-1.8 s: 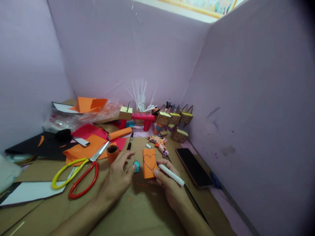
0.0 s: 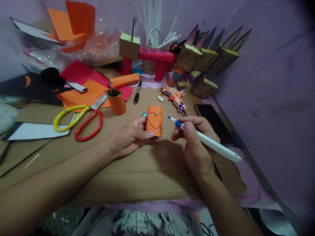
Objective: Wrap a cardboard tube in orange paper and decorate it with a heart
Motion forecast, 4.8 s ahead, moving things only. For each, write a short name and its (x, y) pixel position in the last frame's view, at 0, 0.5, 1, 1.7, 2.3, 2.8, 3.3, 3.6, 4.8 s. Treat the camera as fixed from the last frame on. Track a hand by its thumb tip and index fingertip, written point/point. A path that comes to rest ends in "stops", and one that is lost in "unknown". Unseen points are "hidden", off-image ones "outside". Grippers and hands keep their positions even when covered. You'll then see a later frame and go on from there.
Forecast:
orange paper-wrapped tube with a drawn heart: (155, 121) (156, 119) (153, 113) (154, 118) (154, 119) (155, 119) (155, 119) (156, 119) (159, 124)
white marker with blue tip: (204, 139) (204, 135) (204, 147) (191, 151) (191, 153) (191, 154) (191, 155) (189, 155) (194, 124)
left hand: (158, 134)/(161, 122) (156, 125)/(162, 115) (152, 122)/(156, 113) (154, 124)/(156, 121) (157, 124)/(157, 120) (159, 124)/(157, 121) (159, 124)/(157, 120) (159, 125)/(157, 121) (163, 136)/(165, 123)
right hand: (186, 123)/(181, 122) (192, 121)/(182, 120) (188, 131)/(179, 128) (169, 137)/(164, 137) (170, 135)/(165, 140) (169, 138)/(164, 140) (169, 138)/(164, 139) (169, 138)/(164, 139) (178, 117)/(179, 109)

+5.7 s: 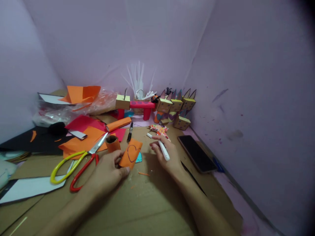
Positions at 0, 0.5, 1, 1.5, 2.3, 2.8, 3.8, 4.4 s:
orange paper-wrapped tube with a drawn heart: (131, 155) (138, 165) (139, 169) (140, 174) (141, 171) (142, 164) (144, 174) (143, 176)
white marker with blue tip: (164, 150) (161, 154) (167, 150) (173, 146) (160, 155) (163, 152) (162, 155) (162, 157)
left hand: (132, 167)/(132, 155) (139, 181)/(142, 168) unknown
right hand: (154, 144)/(152, 138) (151, 150)/(151, 140) (157, 145)/(157, 137) (162, 140)/(165, 134) (150, 156)/(151, 149) (150, 152)/(152, 148) (145, 158)/(150, 152) (145, 159)/(148, 153)

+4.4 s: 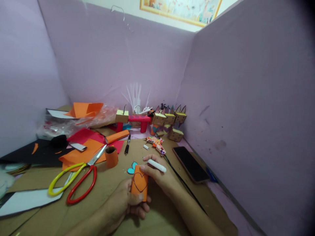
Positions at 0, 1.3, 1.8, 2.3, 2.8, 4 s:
orange paper-wrapped tube with a drawn heart: (140, 183) (137, 177) stops
white marker with blue tip: (157, 165) (160, 182) (157, 189) (156, 189) (155, 192) (156, 188)
left hand: (149, 194)/(146, 185) (146, 188)/(145, 183) (147, 186)/(146, 185) (149, 187)/(148, 183) (146, 191)/(148, 185) (149, 189)/(146, 186)
right hand: (141, 167)/(145, 162) (149, 178)/(148, 176) (147, 183)/(144, 181) (145, 184)/(143, 181) (144, 187)/(142, 185) (145, 183)/(143, 181)

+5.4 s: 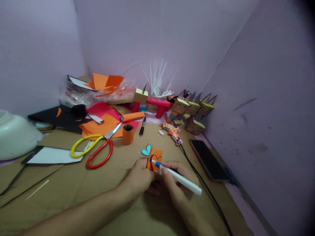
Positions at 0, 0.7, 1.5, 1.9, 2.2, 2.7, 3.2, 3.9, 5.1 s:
right hand: (164, 169)/(162, 167) (167, 164)/(164, 162) (164, 168)/(161, 169) (167, 164)/(164, 163) (168, 164)/(164, 162) (166, 167)/(163, 165) (167, 164)/(164, 162) (166, 168)/(163, 167) (168, 163)/(165, 163)

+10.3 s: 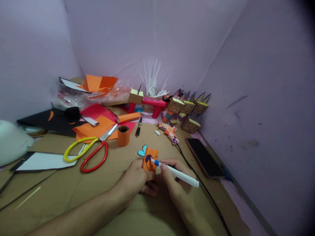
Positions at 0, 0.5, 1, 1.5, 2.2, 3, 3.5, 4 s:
white marker with blue tip: (175, 173) (175, 174) (176, 175) (177, 176) (175, 175) (181, 170) (179, 169) (178, 171)
left hand: (157, 176)/(158, 169) (159, 175)/(157, 170) (156, 177)/(159, 167) (157, 176)/(160, 168) (157, 177)/(159, 169) (160, 168)/(156, 164) stops
right hand: (162, 165)/(159, 165) (162, 167)/(159, 169) (163, 164)/(159, 169) (162, 166)/(160, 170) (161, 166)/(159, 171) (168, 160)/(165, 165) stops

